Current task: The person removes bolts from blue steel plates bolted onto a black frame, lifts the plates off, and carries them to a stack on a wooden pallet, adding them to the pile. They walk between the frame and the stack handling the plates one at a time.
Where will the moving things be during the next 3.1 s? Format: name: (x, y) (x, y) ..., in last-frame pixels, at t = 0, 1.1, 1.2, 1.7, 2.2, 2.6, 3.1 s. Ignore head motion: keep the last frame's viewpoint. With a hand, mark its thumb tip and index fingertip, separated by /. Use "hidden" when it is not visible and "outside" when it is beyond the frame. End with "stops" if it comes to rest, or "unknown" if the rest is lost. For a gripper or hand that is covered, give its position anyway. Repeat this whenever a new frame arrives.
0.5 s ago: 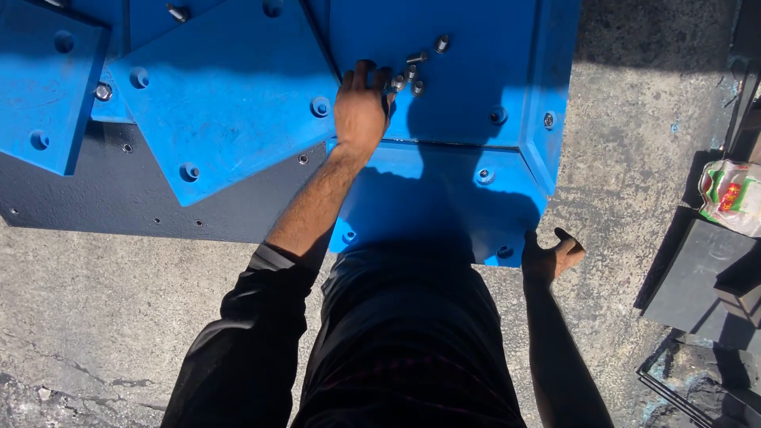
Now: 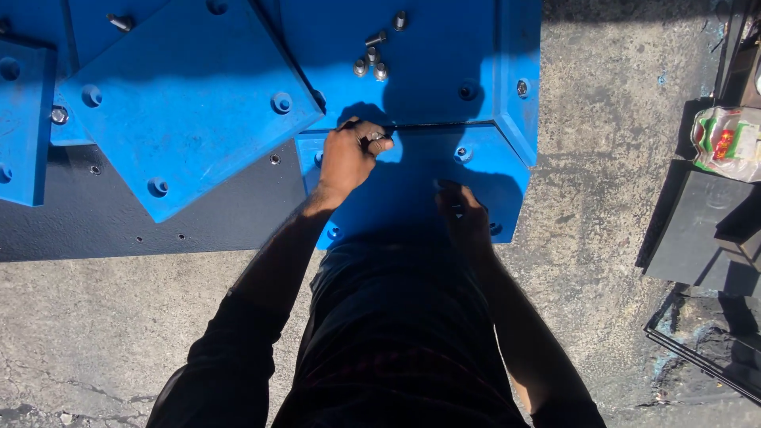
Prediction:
silver hex bolt: (376, 137) (464, 159) (463, 156) (461, 156) (461, 153) (459, 151) (463, 156)
handful of steel bolts: (364, 141) (406, 175) (402, 175) (370, 177) (366, 151) (362, 138) (352, 150)
left hand: (389, 145)/(384, 138) (425, 177)/(419, 168) (418, 179)/(413, 172) (390, 176)/(386, 169) (385, 147)/(384, 142) (380, 137)/(379, 130) (371, 145)/(370, 142)
right hand: (440, 198)/(446, 183) (459, 165)/(474, 163) (458, 166)/(471, 155) (462, 160)/(475, 154) (463, 149)/(473, 163) (453, 154)/(466, 162) (462, 155)/(471, 171)

